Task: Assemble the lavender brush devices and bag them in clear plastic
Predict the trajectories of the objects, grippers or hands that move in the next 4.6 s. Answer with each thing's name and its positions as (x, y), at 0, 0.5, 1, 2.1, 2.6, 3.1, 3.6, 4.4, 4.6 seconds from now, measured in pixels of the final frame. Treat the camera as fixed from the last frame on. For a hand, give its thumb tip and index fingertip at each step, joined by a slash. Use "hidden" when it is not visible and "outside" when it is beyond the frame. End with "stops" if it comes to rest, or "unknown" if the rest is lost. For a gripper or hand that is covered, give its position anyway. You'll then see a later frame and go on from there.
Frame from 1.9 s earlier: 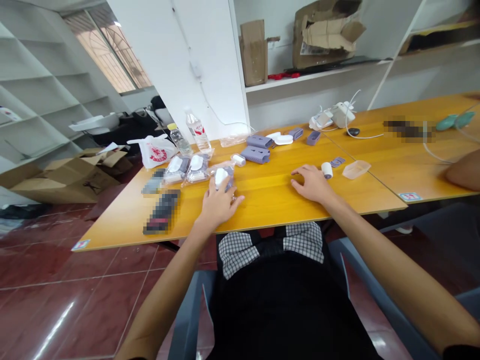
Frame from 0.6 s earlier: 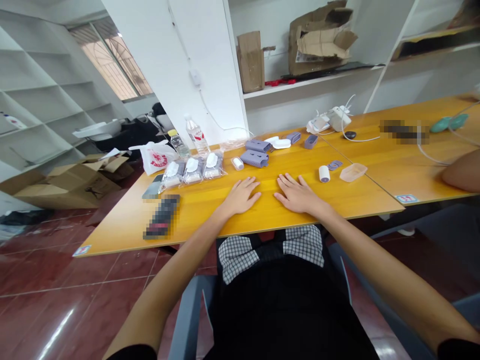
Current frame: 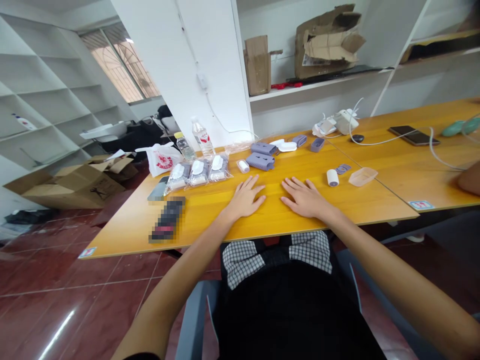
lavender brush body: (260, 161) (258, 159) (278, 179) (286, 182) stops
white lint roller: (242, 166) (242, 166) (242, 166) (250, 174) (250, 177) (250, 177) (249, 178) (257, 178) (257, 177)
translucent pink cap: (242, 166) (242, 166) (242, 166) (251, 174) (250, 177) (250, 178) (249, 178) (259, 178) (259, 178)
left hand: (265, 197)/(266, 186) (276, 179)/(279, 165) (272, 164)/(271, 171) (250, 172)/(256, 168) (249, 178)/(251, 171) (248, 176)/(248, 173) (250, 179)/(252, 170) (255, 184)/(253, 174) (258, 183)/(254, 174)
right hand: (282, 197)/(279, 181) (282, 197)/(280, 186) (287, 192)/(289, 166) (287, 191)/(288, 175) stops

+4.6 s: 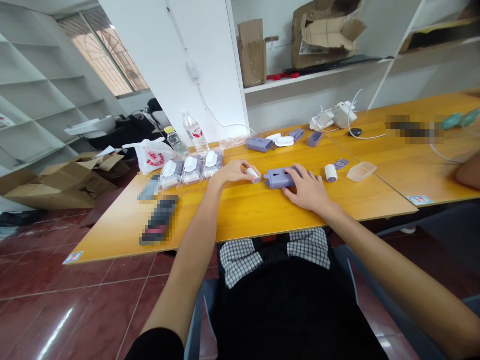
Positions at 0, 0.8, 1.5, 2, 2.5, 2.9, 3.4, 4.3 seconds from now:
lavender brush body: (282, 178) (282, 179) (283, 179) (281, 181) (276, 188) (274, 186) (274, 195) (283, 186)
white lint roller: (253, 174) (259, 166) (268, 169) (256, 175) (247, 183) stops
translucent pink cap: (255, 175) (263, 164) (271, 163) stops
left hand: (253, 180)/(249, 171) (260, 175)/(257, 167) (263, 175)/(267, 168) (258, 171)/(259, 163) (251, 178)/(251, 175) stops
right hand: (284, 188)/(285, 171) (284, 188)/(285, 171) (285, 188)/(285, 171) (282, 192)/(283, 175) (277, 197)/(276, 181) (293, 185)/(282, 182) (268, 201)/(272, 193) (287, 186)/(287, 181)

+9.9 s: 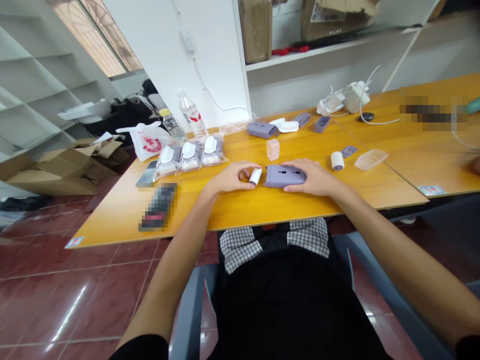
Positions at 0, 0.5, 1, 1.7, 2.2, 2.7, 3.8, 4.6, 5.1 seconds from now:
white lint roller: (255, 176) (258, 177) (258, 180) (261, 179) (263, 180) stops
left hand: (256, 188)/(261, 169) (256, 191)/(263, 171) (254, 191)/(264, 173) (259, 194)/(264, 172) (261, 194)/(264, 175) (262, 194)/(263, 176) (264, 197)/(265, 178) (264, 193)/(264, 174) (262, 191)/(265, 172)

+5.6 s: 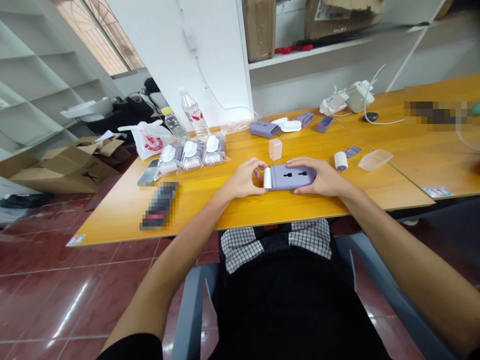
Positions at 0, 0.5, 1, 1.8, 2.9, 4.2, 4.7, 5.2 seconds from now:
lavender brush body: (293, 177) (293, 179) (293, 182) (293, 182) (289, 181) (284, 172) stops
left hand: (265, 191)/(266, 172) (267, 192)/(269, 173) (268, 195)/(268, 180) (269, 195)/(268, 180) (269, 197)/(266, 178) (257, 177)/(260, 172) (250, 171)/(250, 162) unknown
right hand: (293, 193)/(285, 168) (293, 193)/(285, 171) (294, 195)/(285, 174) (295, 192)/(286, 174) (287, 192)/(282, 173) (287, 180)/(283, 161) (310, 162)/(305, 149) (305, 169)/(305, 158)

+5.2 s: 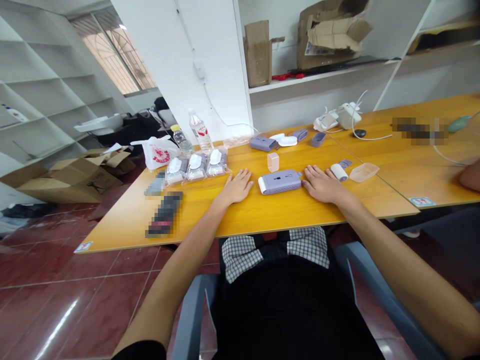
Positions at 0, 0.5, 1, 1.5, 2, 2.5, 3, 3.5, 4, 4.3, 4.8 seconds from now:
translucent pink cap: (273, 162) (273, 162) (273, 162) (273, 162) (273, 162) (273, 162) (252, 170) (250, 175) (248, 174) (252, 180) (255, 183)
right hand: (301, 180)/(302, 170) (301, 180)/(302, 171) (302, 180)/(303, 170) (301, 180)/(303, 171) (308, 176)/(301, 175) (303, 165)/(292, 165) (276, 169)/(266, 170) (276, 186)/(273, 176) (279, 191)/(272, 175) stops

